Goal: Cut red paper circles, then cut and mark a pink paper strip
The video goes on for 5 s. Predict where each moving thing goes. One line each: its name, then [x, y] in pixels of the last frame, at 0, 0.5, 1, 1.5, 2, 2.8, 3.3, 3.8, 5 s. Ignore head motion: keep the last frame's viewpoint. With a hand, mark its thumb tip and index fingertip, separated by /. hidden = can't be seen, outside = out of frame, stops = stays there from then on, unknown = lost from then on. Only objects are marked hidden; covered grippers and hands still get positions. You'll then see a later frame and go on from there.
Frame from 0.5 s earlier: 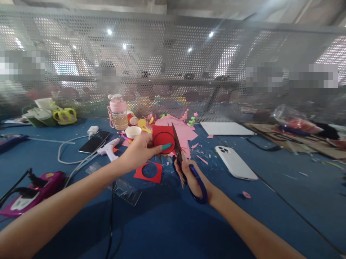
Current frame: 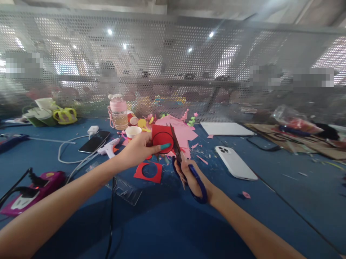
red paper circle cut from a small square: [163, 140] [164, 143] [164, 143] [163, 143] [163, 147] [161, 148] [159, 149] [159, 149] [166, 142]
left hand: [171, 150]/[165, 147] [167, 154]/[165, 154] [169, 153]/[165, 153] [166, 152]/[161, 154] [164, 156]/[161, 159] [160, 157]/[159, 158] [158, 158]/[154, 160] [158, 158]/[152, 160] [171, 147]/[166, 146]
right hand: [180, 159]/[175, 169] [181, 163]/[176, 173] [181, 162]/[178, 173] [181, 163]/[178, 174] [181, 165]/[174, 176] [179, 165]/[179, 176] [178, 167]/[178, 175] unknown

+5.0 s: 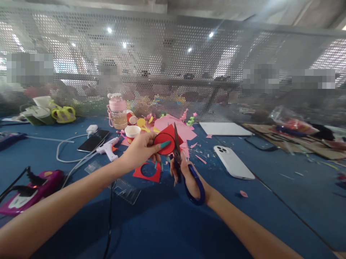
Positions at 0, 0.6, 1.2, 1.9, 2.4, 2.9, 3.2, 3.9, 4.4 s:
red paper circle cut from a small square: [165, 142] [165, 142] [164, 142] [162, 142] [164, 145] [163, 145] [162, 146] [160, 147] [159, 149]
left hand: [170, 146]/[165, 145] [171, 147]/[165, 146] [171, 143]/[164, 145] [165, 143]/[164, 143] [164, 147]/[166, 147] [163, 147]/[165, 147] [163, 146]/[166, 145] [159, 149]/[160, 150] [159, 154]/[157, 154]
right hand: [181, 159]/[173, 171] [181, 159]/[176, 169] [180, 160]/[173, 169] [179, 160]/[176, 172] [179, 162]/[174, 173] [179, 164]/[176, 173] [179, 163]/[176, 174] [176, 165]/[176, 176] [175, 164]/[175, 175]

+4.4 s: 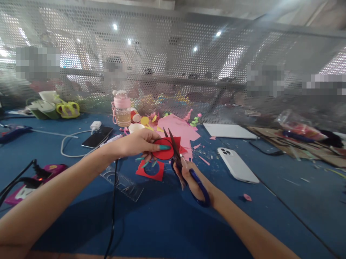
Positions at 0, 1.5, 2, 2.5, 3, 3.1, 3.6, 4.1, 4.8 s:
red paper circle cut from a small square: [164, 147] [169, 141] [169, 141] [168, 141] stops
left hand: [164, 152]/[161, 153] [170, 145]/[172, 142] [171, 145]/[173, 142] [165, 144]/[169, 143] [165, 143]/[166, 142] [165, 142]/[166, 141] [166, 143]/[169, 141] [165, 144]/[171, 143] [165, 141]/[165, 137]
right hand: [181, 163]/[179, 174] [186, 157]/[176, 169] [186, 158]/[180, 170] stops

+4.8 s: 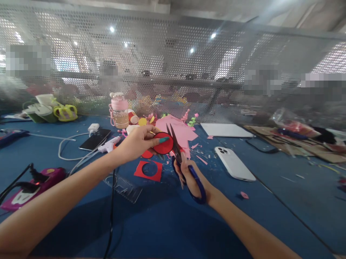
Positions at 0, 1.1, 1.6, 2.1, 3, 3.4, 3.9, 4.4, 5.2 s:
blue-handled scissors: [181, 158] [179, 160] [180, 159] [190, 154] [193, 147] [189, 152] [186, 158] [191, 153] [180, 158]
red paper circle cut from a small square: [163, 142] [158, 143] [154, 140] [151, 140] [145, 140] stops
larger red paper with a drawn circle: hidden [172, 148] [172, 148] [172, 148] [169, 137] [168, 133] [167, 145] [167, 148] [169, 134]
left hand: [162, 142]/[163, 138] [158, 140]/[158, 138] [152, 141]/[154, 134] [144, 146]/[146, 135] unknown
right hand: [180, 159]/[176, 170] [178, 161]/[179, 173] [178, 156]/[181, 173] [193, 146]/[184, 163] [191, 140]/[187, 158] [185, 145]/[181, 158] [184, 150]/[172, 160] [186, 145]/[176, 156] [176, 153]/[166, 161]

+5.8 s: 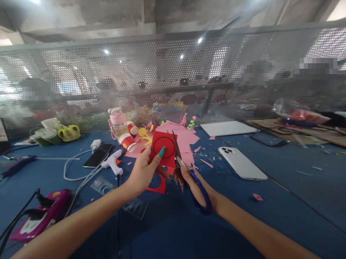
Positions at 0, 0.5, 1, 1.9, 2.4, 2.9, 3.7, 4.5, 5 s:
larger red paper with a drawn circle: [164, 148] [164, 149] [165, 150] [169, 152] [170, 152] [169, 151] [167, 151] [166, 152] [165, 154]
left hand: [169, 150]/[163, 152] [168, 152]/[165, 154] [169, 155]/[165, 156] [171, 155]/[168, 159] [171, 154]/[167, 160] [171, 154]/[168, 157] [168, 154]/[163, 158] [167, 154]/[162, 157] [165, 158]/[163, 157]
right hand: [180, 163]/[174, 174] [181, 163]/[175, 175] [182, 165]/[174, 175] [186, 165]/[180, 176] [187, 165]/[184, 176] [187, 166]/[179, 174] [186, 165]/[179, 174] [184, 166]/[180, 178] [185, 167]/[182, 178]

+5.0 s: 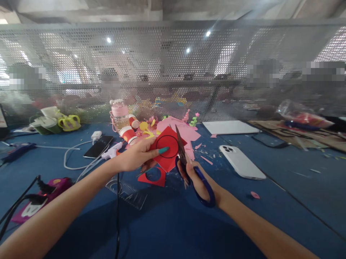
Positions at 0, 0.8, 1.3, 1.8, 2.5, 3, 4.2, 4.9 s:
larger red paper with a drawn circle: [168, 147] [166, 150] [165, 150] [162, 151] [158, 143] [161, 142] [165, 144] [165, 145]
left hand: [166, 151]/[164, 150] [163, 154]/[159, 153] [163, 154]/[161, 155] [159, 155]/[155, 156] [155, 139]/[151, 134] [163, 145]/[155, 132] [167, 148]/[158, 136] [168, 148]/[159, 137]

